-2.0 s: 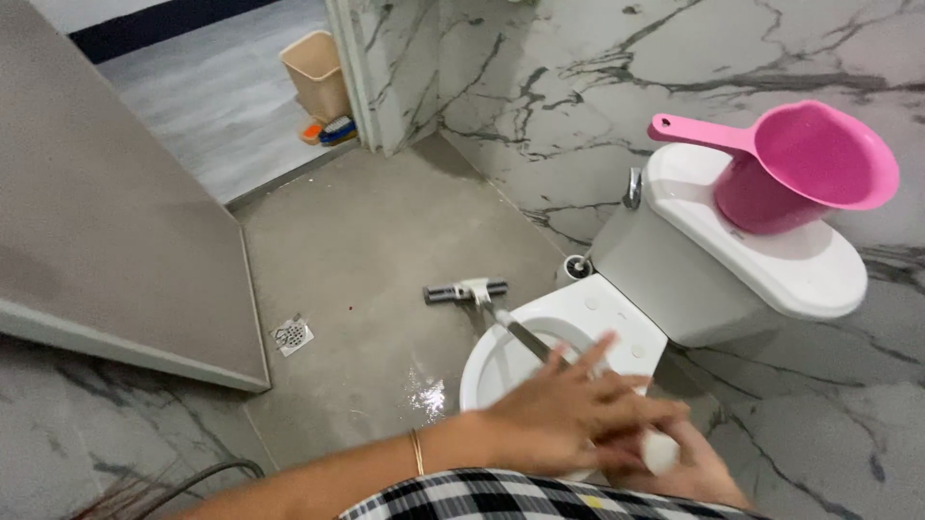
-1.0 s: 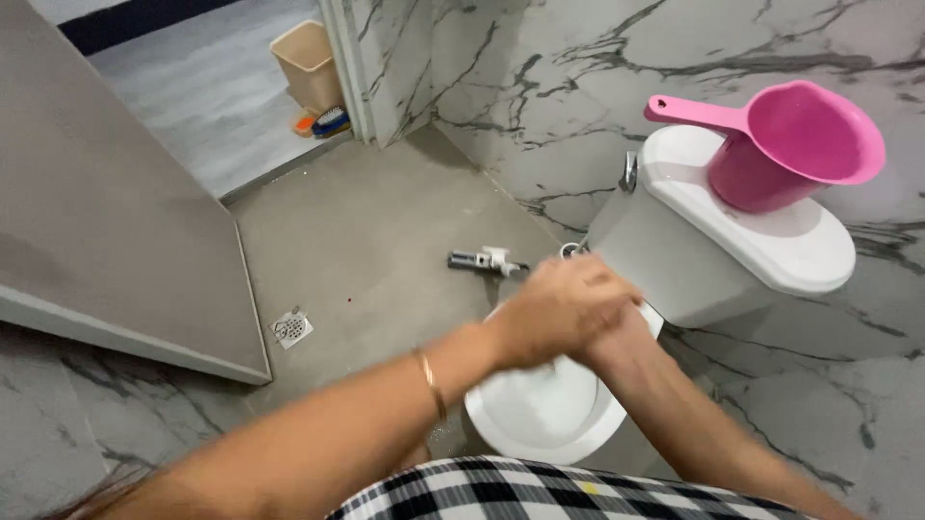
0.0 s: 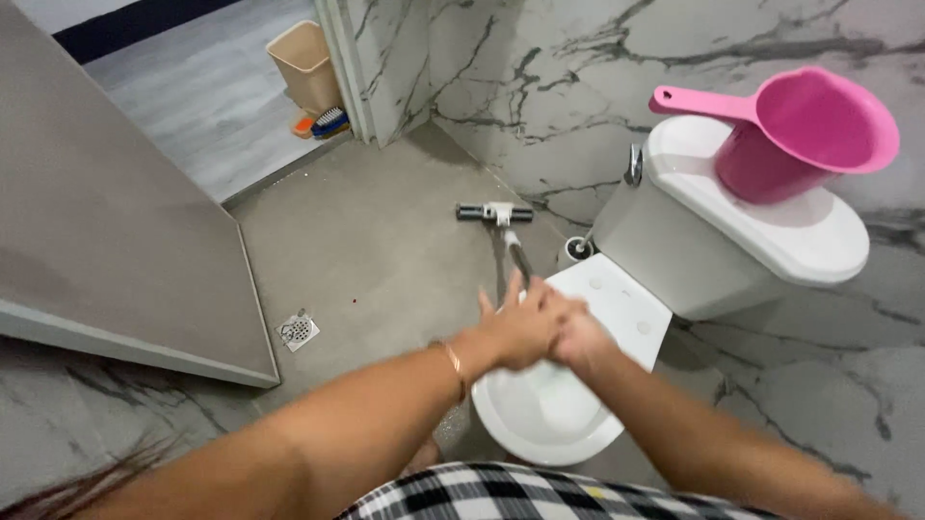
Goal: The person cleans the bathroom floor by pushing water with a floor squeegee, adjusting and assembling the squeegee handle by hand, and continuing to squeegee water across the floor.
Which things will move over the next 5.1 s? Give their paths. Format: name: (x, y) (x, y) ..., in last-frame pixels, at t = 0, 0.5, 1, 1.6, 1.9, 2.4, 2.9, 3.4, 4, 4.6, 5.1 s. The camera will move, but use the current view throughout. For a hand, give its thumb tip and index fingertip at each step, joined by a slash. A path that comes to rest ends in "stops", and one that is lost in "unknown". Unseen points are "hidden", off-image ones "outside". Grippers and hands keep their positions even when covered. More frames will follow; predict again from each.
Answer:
long-handled floor squeegee mop: (515, 248) (525, 305) (513, 219) (516, 262) (514, 225) (508, 250) (511, 226) (526, 288) (521, 271) (507, 215) (507, 290)
left hand: (569, 325)/(588, 305) (597, 402)/(638, 361) (579, 274)/(596, 254) (581, 332)/(616, 304) (568, 277)/(587, 259) (622, 302)/(642, 266) (592, 267)/(605, 240) (614, 365)/(650, 337) (598, 348)/(617, 321) (577, 271)/(593, 243) (584, 379)/(609, 340)
right hand: (531, 317)/(507, 306) (603, 357)/(576, 341) (573, 325)/(546, 327) (541, 341)/(540, 337) (521, 289)/(516, 291) (567, 366)/(560, 361) (549, 271)/(534, 273) (562, 345)/(548, 338) (552, 310)/(527, 313) (554, 270)/(537, 270) (570, 406)/(556, 390)

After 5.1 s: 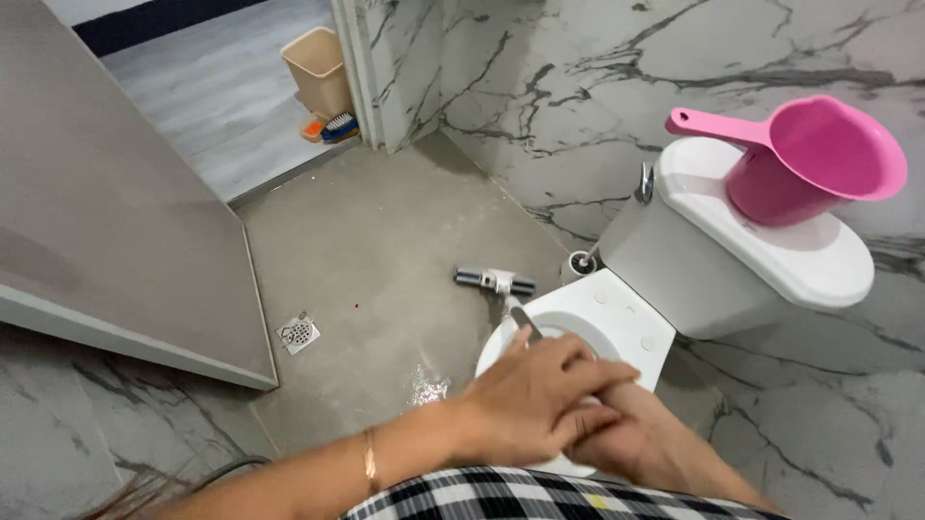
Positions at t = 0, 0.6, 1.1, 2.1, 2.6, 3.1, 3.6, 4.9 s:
long-handled floor squeegee mop: (520, 316) (495, 231) (505, 307) (501, 262) (468, 173) (457, 219) (428, 160) (437, 74)
left hand: (599, 414)/(625, 374) (552, 284)/(562, 257) (575, 408)/(594, 355) (578, 346)/(604, 302) (521, 228)/(533, 194) (510, 282)/(528, 253) (455, 196)/(467, 167) (489, 79)/(494, 46)
right hand: (581, 438)/(566, 421) (520, 285)/(518, 283) (572, 408)/(556, 378) (567, 337)/(556, 328) (515, 243)/(503, 258) (519, 281)/(508, 293) (465, 194)/(458, 206) (497, 97)/(486, 109)

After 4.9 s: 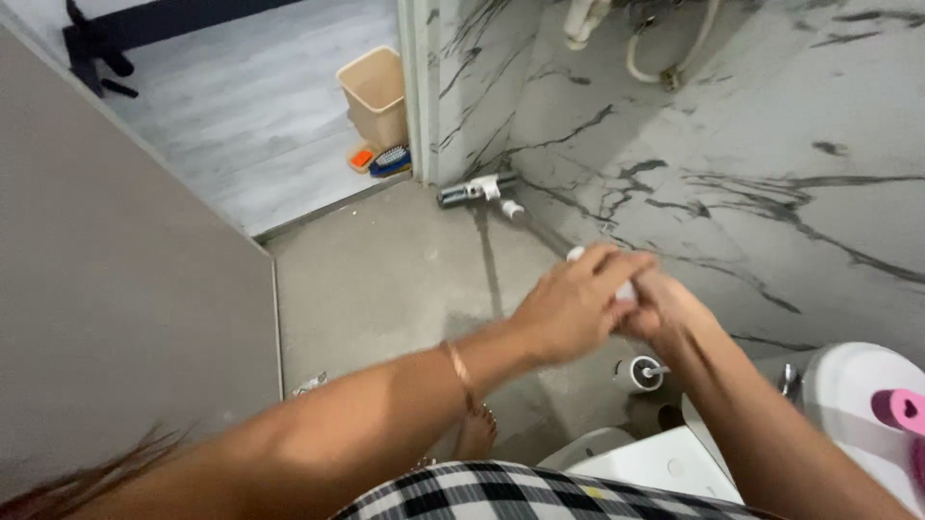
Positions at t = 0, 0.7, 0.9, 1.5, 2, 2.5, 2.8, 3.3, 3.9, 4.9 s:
long-handled floor squeegee mop: (538, 228) (545, 327) (551, 318) (553, 252) (576, 204) (542, 293) (540, 243) (564, 390) (552, 380) (570, 499)
left hand: (630, 308)/(648, 258) (656, 487)/(686, 444) (654, 481)/(674, 431) (609, 375)/(612, 278) (624, 322)/(603, 246) (648, 418)/(665, 301) (615, 353)/(608, 276) outside outside/(621, 467) outside
right hand: (610, 253)/(590, 261) (651, 429)/(626, 435) (617, 410)/(603, 422) (601, 304)/(614, 313) (656, 226)/(647, 236) (624, 392)/(616, 403) (589, 287)/(579, 299) outside (591, 436)/(590, 445) outside

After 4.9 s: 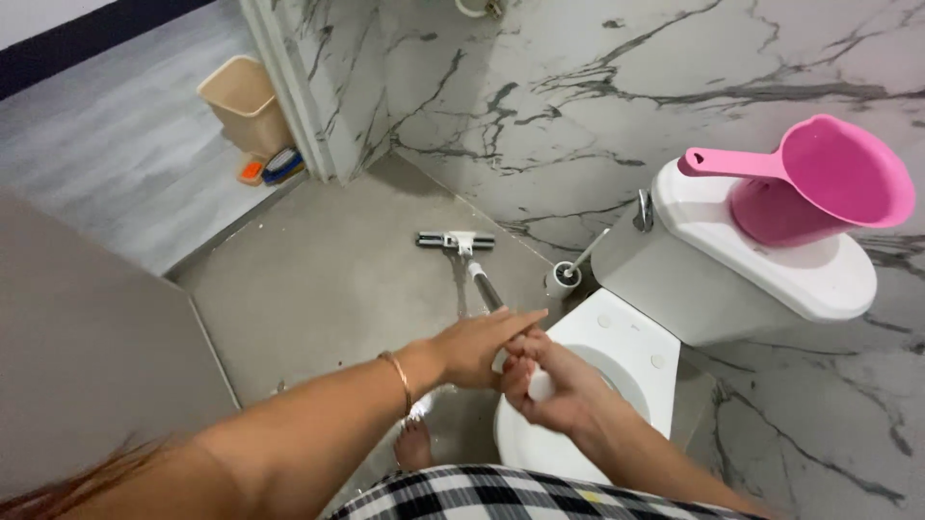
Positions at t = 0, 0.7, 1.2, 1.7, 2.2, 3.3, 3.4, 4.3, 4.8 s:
long-handled floor squeegee mop: (486, 287) (480, 400) (364, 390) (197, 508) outside outside outside outside outside
left hand: (520, 375)/(544, 313) (487, 383)/(469, 350) (401, 384)/(374, 378) (91, 375)/(123, 369) unknown
right hand: (513, 343)/(519, 338) (495, 314)/(489, 325) (261, 218)/(248, 267) (357, 418)/(343, 403) (324, 513)/(308, 460) outside/(235, 483) (279, 518)/(236, 482) (325, 500)/(251, 460) (348, 480)/(311, 409)

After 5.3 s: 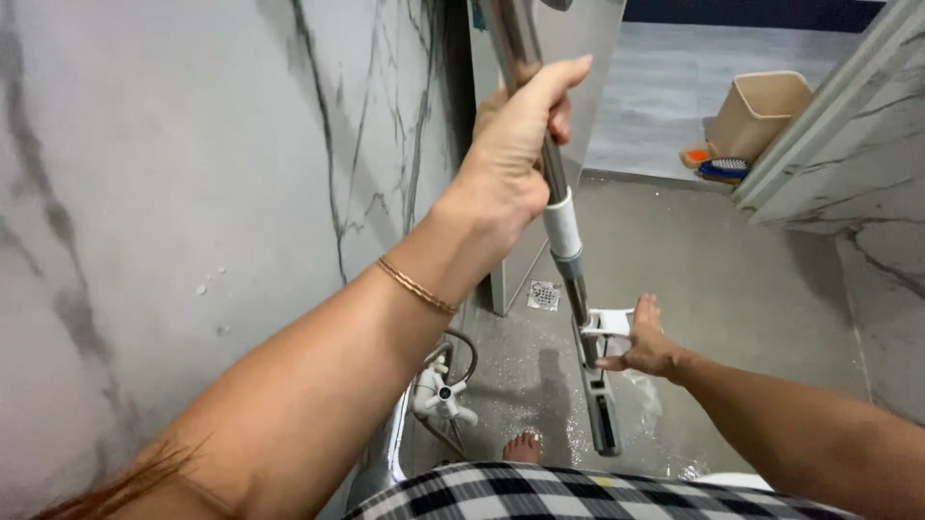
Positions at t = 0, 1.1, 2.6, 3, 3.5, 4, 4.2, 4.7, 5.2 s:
long-handled floor squeegee mop: (564, 234) (559, 274) (686, 255) (805, 354) (808, 427) (795, 414) (792, 353) (794, 370) (810, 268)
left hand: (582, 64)/(550, 94) (578, 158)/(542, 174) (670, 312)/(664, 286) (784, 385)/(749, 334) (786, 443)/(786, 392) outside (827, 491)/(878, 437) (842, 512)/(918, 483) (799, 366)/(835, 311)
right hand: (596, 366)/(644, 297) (630, 335)/(619, 349) (795, 233)/(702, 245) outside (837, 459)/(825, 461) (768, 516)/(752, 501) (807, 411)/(795, 414) (832, 481)/(815, 470) (815, 336)/(821, 322)

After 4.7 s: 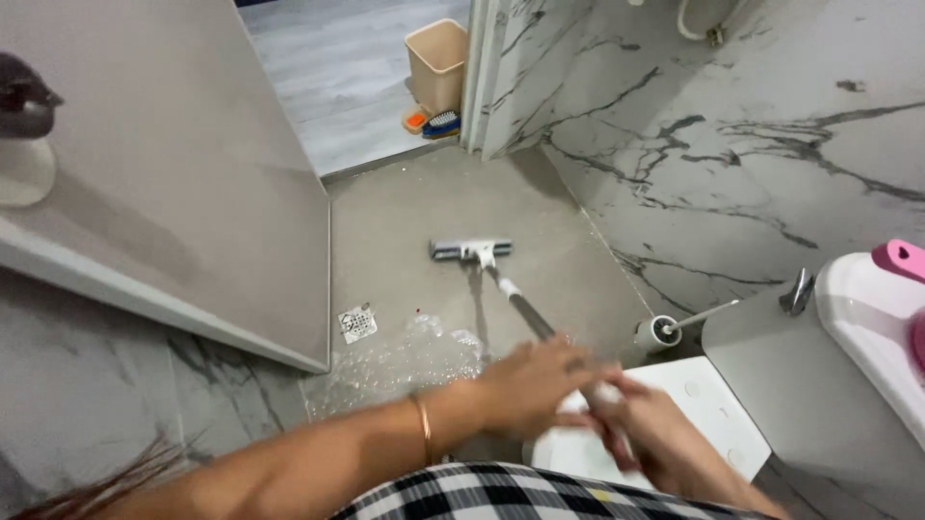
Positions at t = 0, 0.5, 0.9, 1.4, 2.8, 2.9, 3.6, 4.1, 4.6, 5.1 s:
long-handled floor squeegee mop: (529, 312) (512, 203) (492, 265) (494, 188) (527, 324) (501, 320) (485, 231) (425, 251) (459, 222) (483, 269)
left hand: (589, 437)/(619, 372) (521, 321)/(522, 257) (523, 335)/(539, 275) (502, 315)/(522, 258) (524, 350)/(524, 287) (533, 368)/(535, 304) (488, 302)/(459, 237) (442, 318)/(413, 259) (435, 282)/(401, 214) (456, 278)/(433, 209)
right hand: (587, 391)/(578, 381) (541, 257)/(541, 240) (556, 352)/(557, 319) (546, 228)/(541, 212) (599, 377)/(584, 377) (603, 397)/(585, 412) (528, 257)/(527, 266) (437, 281)/(445, 284) (522, 234)/(516, 248) (558, 329)/(537, 337)

